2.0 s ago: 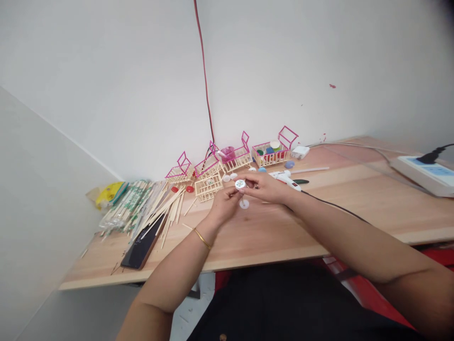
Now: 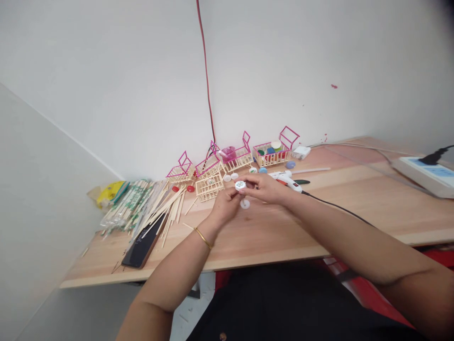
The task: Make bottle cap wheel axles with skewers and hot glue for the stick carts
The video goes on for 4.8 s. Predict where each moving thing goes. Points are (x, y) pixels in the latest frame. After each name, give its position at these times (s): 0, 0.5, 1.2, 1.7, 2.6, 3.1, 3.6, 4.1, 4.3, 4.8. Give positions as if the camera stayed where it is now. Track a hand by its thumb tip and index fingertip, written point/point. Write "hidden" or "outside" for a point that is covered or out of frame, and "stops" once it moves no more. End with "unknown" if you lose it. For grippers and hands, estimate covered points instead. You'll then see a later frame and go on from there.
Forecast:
right hand: (240, 191)/(233, 182) (241, 192)/(233, 182) (240, 192)/(233, 182) (240, 192)/(233, 182) (244, 197)/(245, 194) (248, 184)/(250, 187) (247, 186)/(250, 189) (247, 212)/(247, 206) (248, 209)/(248, 206) (248, 207)/(247, 204)

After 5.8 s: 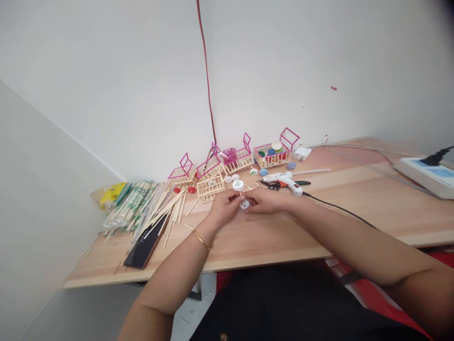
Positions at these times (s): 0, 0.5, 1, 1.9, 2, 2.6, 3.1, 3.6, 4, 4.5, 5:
left hand: (245, 197)/(246, 199) (245, 199)/(248, 200) (245, 199)/(247, 202) (246, 200)/(247, 204) (245, 200)/(248, 203) (246, 200)/(248, 202) (246, 200)/(248, 202) (245, 198)/(246, 199) (241, 192)/(241, 197) (239, 190)/(237, 196) (239, 190)/(237, 197)

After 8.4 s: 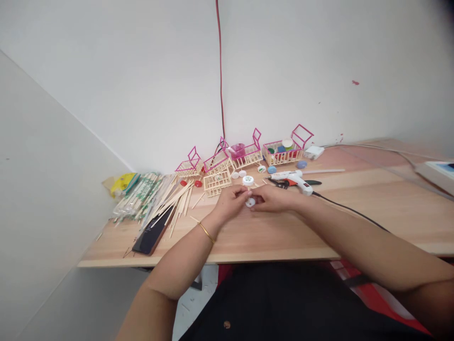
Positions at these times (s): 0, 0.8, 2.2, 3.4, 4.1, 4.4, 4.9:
skewer axle with two white bottle cap wheels: (249, 191) (249, 190) (242, 188) (241, 190) (242, 190) (243, 190) (241, 182)
left hand: (252, 193)/(252, 197) (251, 195)/(251, 197) (242, 189)/(238, 176) (245, 189)/(241, 184) stops
right hand: (254, 209)/(252, 205) (253, 207)/(253, 203) (254, 202)/(251, 199) (251, 207)/(246, 201) (250, 208)/(246, 203) (251, 208)/(247, 202) (253, 202)/(243, 193)

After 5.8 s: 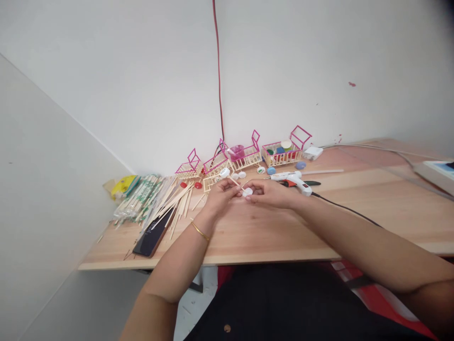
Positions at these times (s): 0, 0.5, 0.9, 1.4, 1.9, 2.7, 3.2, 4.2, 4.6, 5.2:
skewer axle with two white bottle cap wheels: (236, 183) (238, 181) (238, 182) (239, 181) (244, 174) (248, 178) (247, 179) (247, 179) (246, 179) (247, 189)
left hand: (243, 188)/(239, 185) (233, 179)/(232, 180) (234, 179)/(229, 173) (233, 179)/(231, 178) (237, 182)/(236, 182) (244, 193)/(242, 184) (243, 193)/(241, 182) (242, 187)/(238, 182) stops
right hand: (248, 199)/(242, 192) (248, 195)/(245, 189) (249, 195)/(247, 189) (249, 192)/(247, 184) (256, 177)/(254, 169) (257, 175)/(256, 167) (255, 177)/(255, 170) (253, 180)/(253, 176) (253, 180)/(252, 175) (249, 194)/(248, 191)

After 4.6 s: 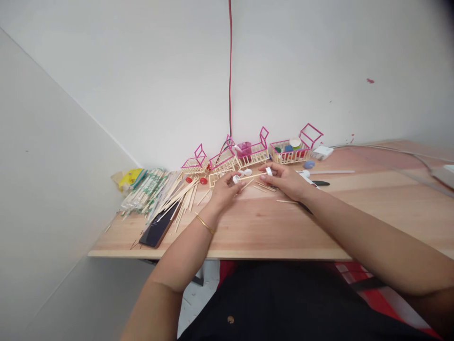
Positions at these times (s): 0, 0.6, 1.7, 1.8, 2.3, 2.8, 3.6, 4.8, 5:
skewer axle with two white bottle cap wheels: (253, 175) (253, 185) (258, 194) (258, 195) (259, 195) stops
left hand: (246, 183)/(242, 175) (247, 185)/(244, 175) (254, 193)/(252, 183) (254, 194)/(253, 184) (256, 197)/(256, 188) (257, 199)/(257, 192) (257, 200)/(257, 193) (257, 203)/(255, 199) (257, 204)/(254, 201)
right hand: (260, 177)/(259, 172) (256, 190)/(254, 187) (255, 200)/(253, 198) (255, 201)/(254, 198) (254, 201)/(255, 199) stops

